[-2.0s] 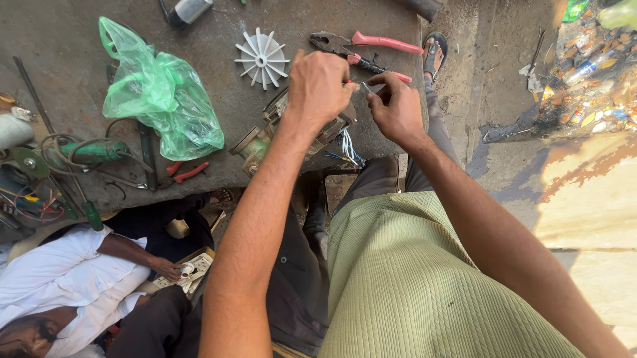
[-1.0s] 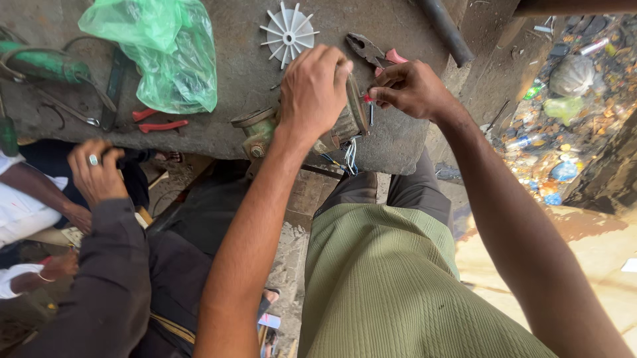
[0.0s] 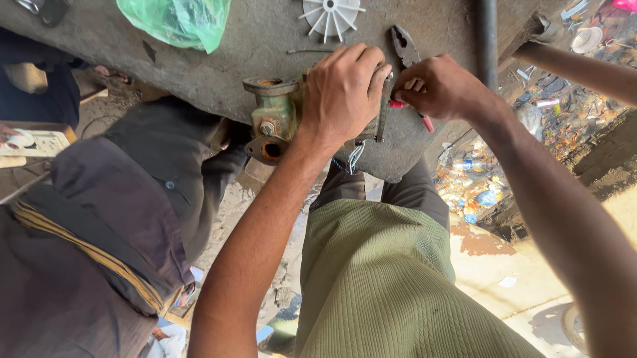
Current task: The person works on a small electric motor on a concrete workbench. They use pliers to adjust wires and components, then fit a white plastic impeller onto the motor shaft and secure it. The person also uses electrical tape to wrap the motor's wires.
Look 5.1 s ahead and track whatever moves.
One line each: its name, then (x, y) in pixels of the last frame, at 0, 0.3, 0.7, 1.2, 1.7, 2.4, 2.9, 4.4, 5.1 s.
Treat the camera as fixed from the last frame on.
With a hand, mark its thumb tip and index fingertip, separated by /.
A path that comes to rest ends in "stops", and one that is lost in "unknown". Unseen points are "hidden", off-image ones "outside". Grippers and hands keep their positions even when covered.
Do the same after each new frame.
green-grey electric pump motor: (318, 109) (310, 107) (299, 105) (297, 109) stops
left hand: (387, 66)/(374, 69) (386, 67)/(375, 63) (383, 63)/(374, 48) (379, 58)/(370, 46) (373, 66)/(367, 48) (377, 66)/(371, 48) (373, 70)/(369, 59) (380, 66)/(369, 58) (386, 67)/(369, 59)
right hand: (402, 94)/(398, 93) (409, 100)/(407, 93) (408, 101)/(407, 92) (394, 104)/(399, 98) (391, 96)/(395, 96) (392, 98)/(395, 96) (406, 112)/(392, 89) (399, 112)/(400, 129) (400, 91)/(413, 99)

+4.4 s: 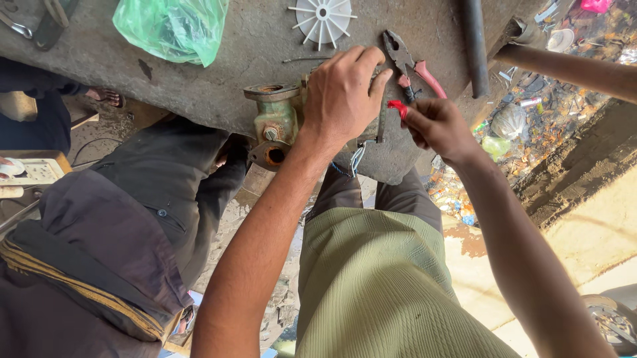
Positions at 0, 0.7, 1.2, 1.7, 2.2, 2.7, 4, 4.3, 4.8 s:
strip of red tape: (398, 107) (399, 97) (396, 102) (393, 104) (393, 100) (399, 97) (408, 119) (414, 73) (407, 116)
right hand: (403, 112)/(404, 129) (404, 92)/(416, 100) (404, 104)/(426, 114) (402, 108)/(427, 114) (403, 106)/(422, 116) (409, 96)/(420, 102) (418, 138)/(422, 139) (435, 61)/(445, 67) (422, 135)/(424, 132)

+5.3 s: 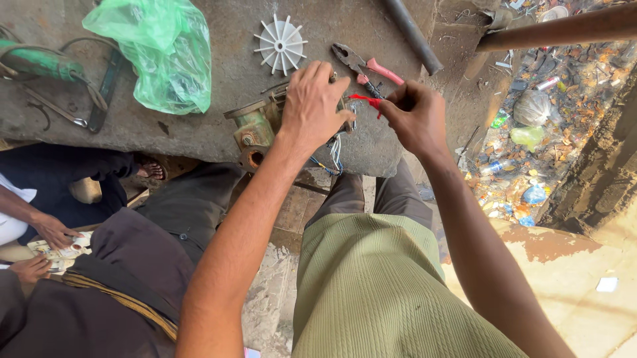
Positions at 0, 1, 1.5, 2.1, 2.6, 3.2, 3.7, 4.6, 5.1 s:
strip of red tape: (370, 101) (386, 129) (361, 58) (390, 21) (364, 28) (428, 140) (411, 177) (425, 172) (503, 171)
left hand: (355, 117)/(342, 88) (356, 100)/(356, 102) (350, 46)/(341, 51) (370, 50)/(369, 39) (353, 52)/(344, 51) (414, 118)/(406, 107) (418, 151)/(416, 161) (430, 155)/(431, 152) (487, 130)/(485, 117)
right hand: (382, 103)/(389, 106) (434, 186)/(432, 177) (417, 145)/(415, 133) (367, 46)/(371, 23) (341, 60)/(346, 67) (441, 125)/(445, 126) (421, 159)/(424, 153) (444, 167)/(443, 160) (548, 159)/(546, 156)

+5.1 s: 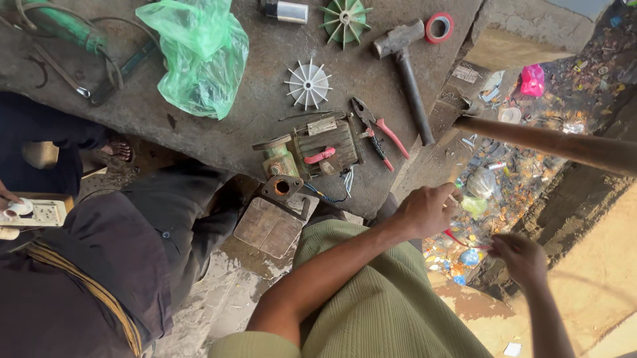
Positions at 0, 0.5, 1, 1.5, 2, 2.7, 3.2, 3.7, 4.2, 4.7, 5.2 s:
green-grey electric pump motor: (314, 152) (314, 152) (314, 152) (314, 152) (314, 152) (314, 152) (325, 157) (324, 160) (313, 165) (297, 171) (295, 170)
white plastic impeller: (308, 85) (308, 89) (309, 95) (347, 92) (369, 135) (357, 142) (368, 147) (370, 148) (350, 148) (339, 149) (337, 155)
thin metal pin: hidden hidden hidden (381, 164) (372, 153) (361, 137) (366, 146) (371, 156) (376, 166) (338, 163) (332, 172)
left hand: (458, 206)/(458, 195) (311, 113)/(301, 66) (306, 105)/(303, 73) (340, 92)/(338, 84) (371, 124)/(378, 105) (371, 138)/(361, 112) (390, 130)/(379, 132) (378, 132)/(370, 129) (350, 134)/(355, 125) (337, 134)/(347, 125) (340, 134)/(346, 127)
right hand: (496, 240)/(494, 237) (456, 192)/(463, 181) (351, 176)/(361, 170) (377, 170)/(381, 172) (394, 155)/(392, 144) (358, 155)/(355, 141) (370, 150)/(363, 137) (374, 151)/(373, 133) (378, 171)/(394, 160) (359, 169)/(361, 157) (358, 175)/(360, 165)

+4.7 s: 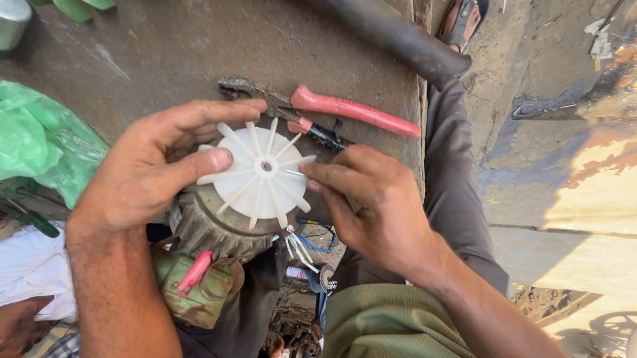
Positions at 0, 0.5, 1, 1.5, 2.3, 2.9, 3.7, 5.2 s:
green-grey electric pump motor: (224, 239) (220, 238) (221, 239) (226, 234) (227, 232) (237, 230) (244, 227) (246, 244)
white plastic impeller: (259, 172) (266, 178) (264, 177) (263, 173) (264, 172) (266, 171) (273, 175) (284, 194)
thin metal pin: (294, 173) (294, 182) (294, 195) (291, 190) (292, 191) (297, 190) (299, 194) (307, 217)
left hand: (229, 159)/(250, 112) (239, 149)/(264, 105) (251, 187)/(253, 119) (276, 222)/(231, 120) (283, 229)/(229, 122) (291, 235)/(233, 122) (298, 240)/(232, 129) (275, 245)/(252, 169)
right hand: (315, 187)/(304, 168) (320, 198)/(311, 181) (315, 215)/(310, 199) (309, 214)/(304, 194) (310, 214)/(306, 195) (316, 213)/(309, 194) (336, 217)/(307, 191) (306, 243)/(318, 221)

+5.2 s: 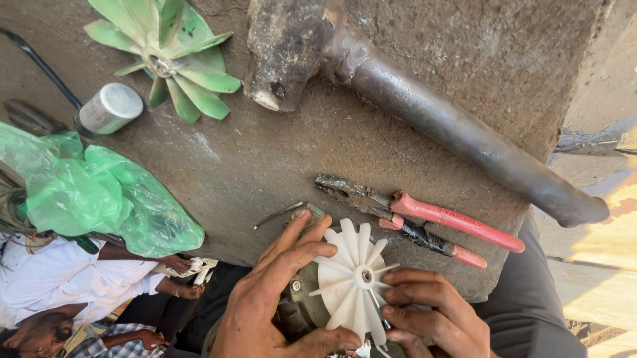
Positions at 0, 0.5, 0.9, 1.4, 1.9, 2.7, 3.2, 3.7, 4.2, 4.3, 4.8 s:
green-grey electric pump motor: (304, 310) (302, 310) (305, 307) (307, 306) (302, 302) (302, 310) (304, 308) (298, 305) (307, 322) (305, 326) (326, 307)
white plastic impeller: (356, 279) (356, 278) (357, 281) (362, 284) (355, 277) (357, 278) (357, 282) (355, 276) (356, 260) (357, 259) (394, 238)
left hand: (353, 342)/(323, 250) (356, 335)/(327, 255) (342, 342)/(342, 289) (347, 317)/(338, 279) (327, 282)/(308, 241) (345, 317)/(321, 287) (334, 315)/(325, 305) (338, 296)/(320, 257) (342, 282)/(321, 232) (341, 283)/(321, 226) (356, 259)/(374, 231)
right hand: (379, 335)/(389, 311) (379, 328)/(396, 312) (395, 303)/(400, 296) (389, 317)/(403, 314) (380, 330)/(393, 315) (395, 309)/(396, 301) (398, 307)/(395, 296) (392, 317)/(394, 313) (396, 295)/(400, 287) (401, 286)/(406, 274) (447, 259)/(463, 251)

